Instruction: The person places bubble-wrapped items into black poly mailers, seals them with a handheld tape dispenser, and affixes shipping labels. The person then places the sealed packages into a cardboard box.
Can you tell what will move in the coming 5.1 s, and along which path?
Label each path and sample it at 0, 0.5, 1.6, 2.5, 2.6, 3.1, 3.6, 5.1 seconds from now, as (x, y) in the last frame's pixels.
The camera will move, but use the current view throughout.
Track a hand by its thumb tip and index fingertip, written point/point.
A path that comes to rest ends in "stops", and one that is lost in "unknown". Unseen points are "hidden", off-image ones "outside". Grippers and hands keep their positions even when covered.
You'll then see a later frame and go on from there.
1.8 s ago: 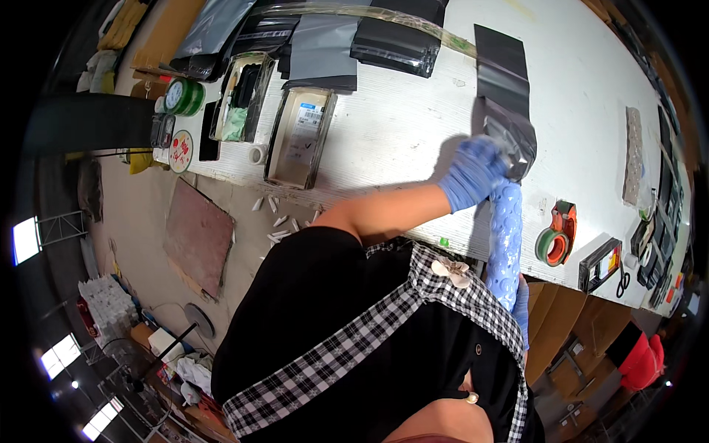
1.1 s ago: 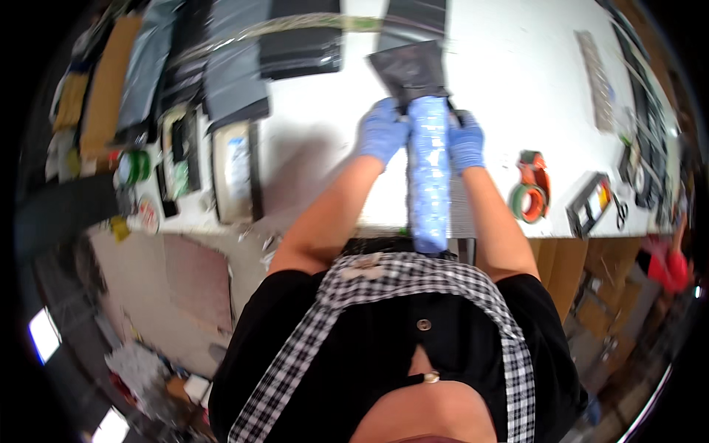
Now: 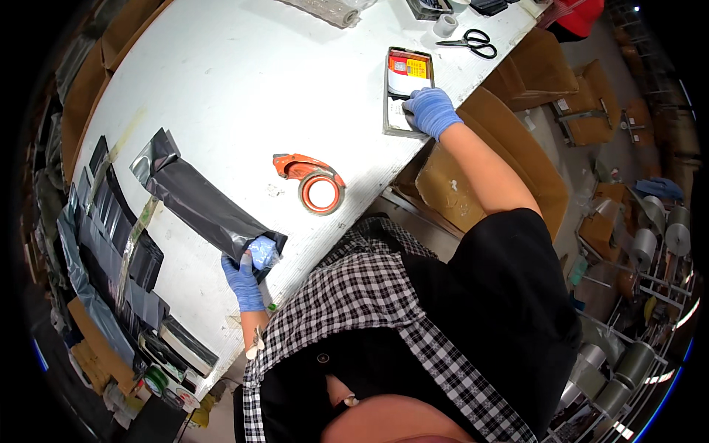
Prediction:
black poly mailer: (203, 204) (201, 203) (199, 204) (210, 204) (203, 206) (213, 232) (219, 233) (257, 251)
small white packet: (400, 114) (401, 115) (259, 251) hidden hidden hidden hidden hidden
left hand: (246, 251)/(232, 245) (246, 252)/(232, 247) (245, 249)/(235, 246) (269, 269)/(266, 265) (260, 274)/(260, 271) (257, 292)/(260, 289) (256, 294)/(256, 291) (287, 302)/(296, 307)
right hand: (409, 113)/(413, 111) (413, 109)/(416, 112) (268, 233)/(270, 225) (274, 265)/(268, 256) (271, 268)/(265, 257) (279, 263)/(276, 253) (284, 294)/(283, 288) (311, 277)/(319, 274)

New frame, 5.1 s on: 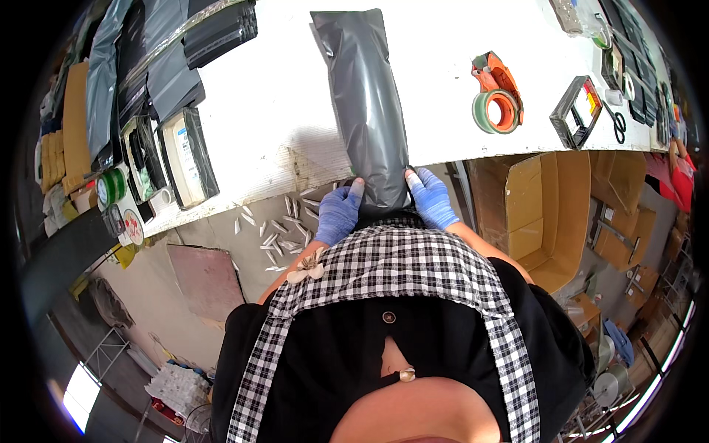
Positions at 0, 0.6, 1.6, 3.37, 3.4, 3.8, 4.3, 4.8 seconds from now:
black poly mailer: (369, 109) (350, 103) (331, 94) (344, 111) stops
white shipping label: (187, 156) (183, 153) (188, 150) (361, 150) (361, 148) (350, 145) (451, 69) (332, 55)
left hand: (360, 180)/(355, 193) (201, 172)/(190, 160) (192, 165)/(186, 163) (358, 186)/(354, 181) (357, 186)/(354, 181) (359, 180)/(357, 174) (238, 235)/(234, 234) (357, 206)/(350, 190)
right hand: (405, 173)/(407, 176) (372, 181)/(377, 128) (356, 176)/(353, 122) (372, 149)/(389, 107) (374, 150)/(387, 109) (370, 182)/(364, 164) (477, 76)/(469, 76) (314, 95)/(320, 50)

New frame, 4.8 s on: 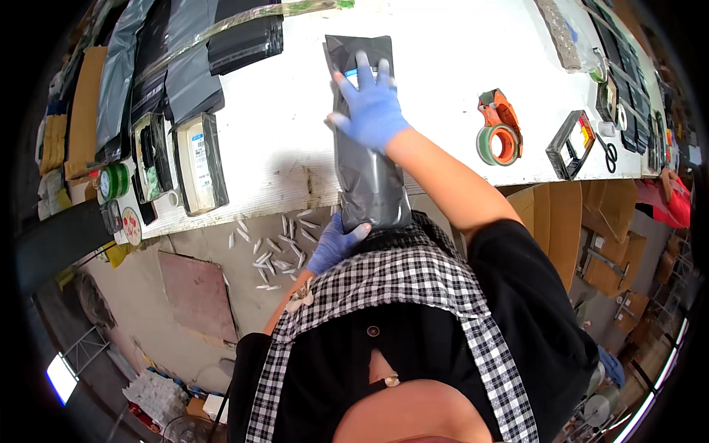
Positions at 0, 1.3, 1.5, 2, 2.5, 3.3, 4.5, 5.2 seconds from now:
black poly mailer: (368, 138) (355, 138) (353, 140) (357, 141) (344, 144) (335, 142) (333, 116) outside
orange tape dispenser: (500, 127) (392, 241) (398, 242) (422, 220) (378, 227) (379, 231) (479, 125) (479, 125)
white shipping label: (357, 81) (360, 115) (359, 115) (363, 114) hidden hidden (330, 114) outside
left hand: (363, 227)/(356, 211) (349, 223)/(350, 222) (336, 213)/(340, 215) (330, 206)/(297, 187) (363, 238)/(349, 209) (311, 221)/(296, 207) (332, 200)/(290, 166) (376, 147)/(343, 75)
right hand: (334, 117)/(343, 74) (402, 239)/(401, 218) (412, 242)/(407, 223) (434, 232)/(434, 207) (389, 239)/(386, 206) (402, 248)/(382, 221) (374, 203)/(370, 187) (402, 92)/(394, 70)

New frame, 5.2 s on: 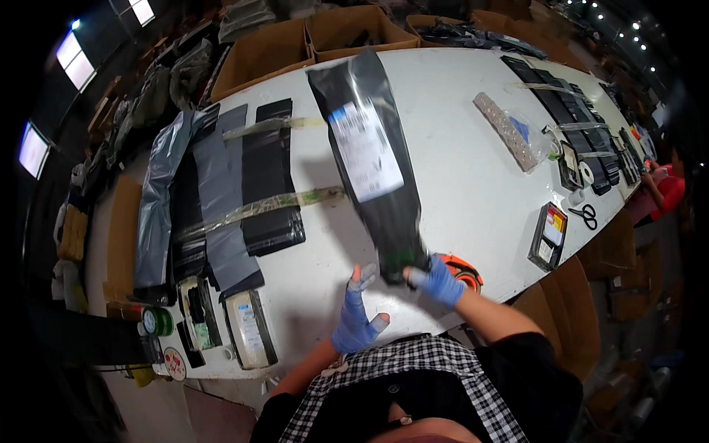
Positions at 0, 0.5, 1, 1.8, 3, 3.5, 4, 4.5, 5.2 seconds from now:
black poly mailer: (371, 164) (359, 13) hidden hidden hidden hidden hidden hidden hidden
beige patterned wrapped roll: (506, 131) (506, 131) (507, 132) (390, 215) (423, 229) (465, 264) (422, 331) (430, 324) (440, 216)
gray poly mailer: (223, 199) (223, 199) (223, 199) (231, 227) (214, 220) (340, 239) (336, 245) (330, 243) (276, 188)
left hand: (390, 313)/(360, 268) (376, 308)/(370, 290) (373, 312)/(371, 294) (242, 273)/(237, 262) (286, 130)/(267, 89) (382, 290)/(377, 275) (367, 298)/(365, 287) (361, 298)/(357, 290) (238, 169)/(236, 170)
right hand: (402, 270)/(394, 251) (427, 139)/(429, 118) (522, 166)/(532, 153) (409, 263)/(413, 246) (445, 282)/(432, 266) (465, 346)/(472, 311) (461, 379)/(466, 350) (468, 377)/(470, 349) (461, 259)/(461, 236)

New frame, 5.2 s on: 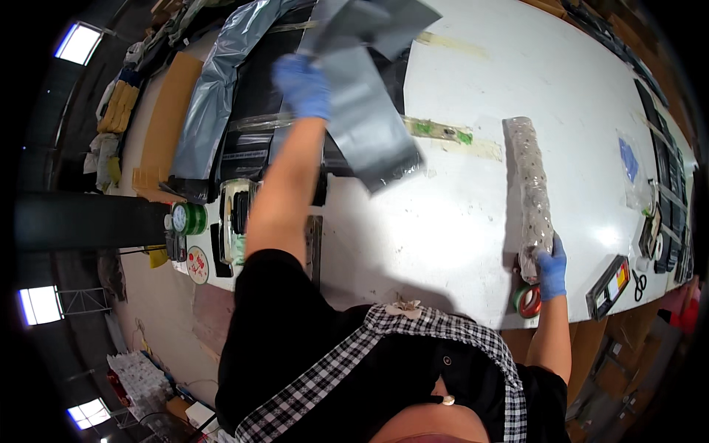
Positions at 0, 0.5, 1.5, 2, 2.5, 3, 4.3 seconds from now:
beige patterned wrapped roll: (532, 197) (531, 189) (526, 189) (525, 193) (492, 200) (478, 237) (449, 288)
gray poly mailer: (360, 94) (329, 87) (297, 107) (295, 71) stops
black poly mailer: (393, 83) (393, 83) (393, 83) (366, 105) (291, 40) (450, 128) (480, 215)
left hand: (317, 61)/(313, 61) (291, 128)/(297, 111) (286, 137)/(283, 131) (345, 159)/(347, 151) (278, 28)/outside (453, 194)/(454, 187) (434, 279)/(435, 259)
right hand: (535, 256)/(542, 229) (533, 258)/(545, 231) (525, 252)/(538, 223) (521, 246)/(511, 224) (506, 261)/(515, 231) (478, 329)/(500, 293) (497, 295)/(496, 289)

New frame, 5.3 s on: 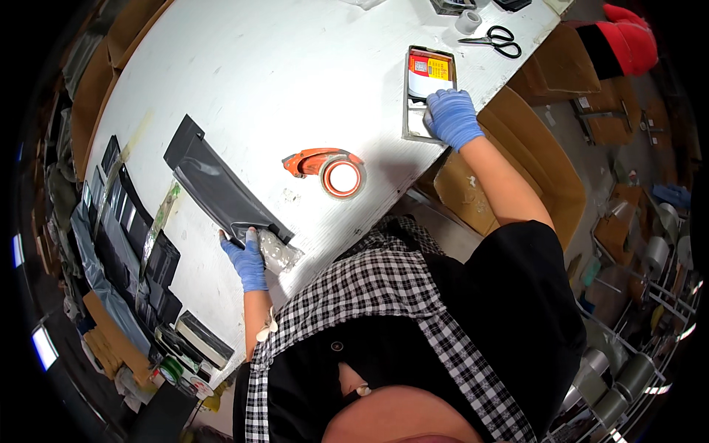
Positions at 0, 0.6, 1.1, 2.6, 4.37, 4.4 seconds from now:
beige patterned wrapped roll: (277, 251) (282, 254) (290, 266) hidden hidden hidden
black poly mailer: (222, 186) (225, 187) (224, 182) (228, 230) (278, 248) (279, 247)
small white packet: (420, 120) (273, 240) (266, 240) hidden hidden hidden
left hand: (249, 229)/(222, 229) (255, 243)/(244, 238) (256, 238)/(248, 237) (278, 297)/(280, 294) (307, 308)/(313, 304) (311, 307)/(318, 304)
right hand: (430, 111)/(435, 105) (296, 235)/(297, 236) (283, 239)/(278, 231) (292, 278)/(289, 264) (328, 283)/(339, 284) (331, 282)/(342, 284)

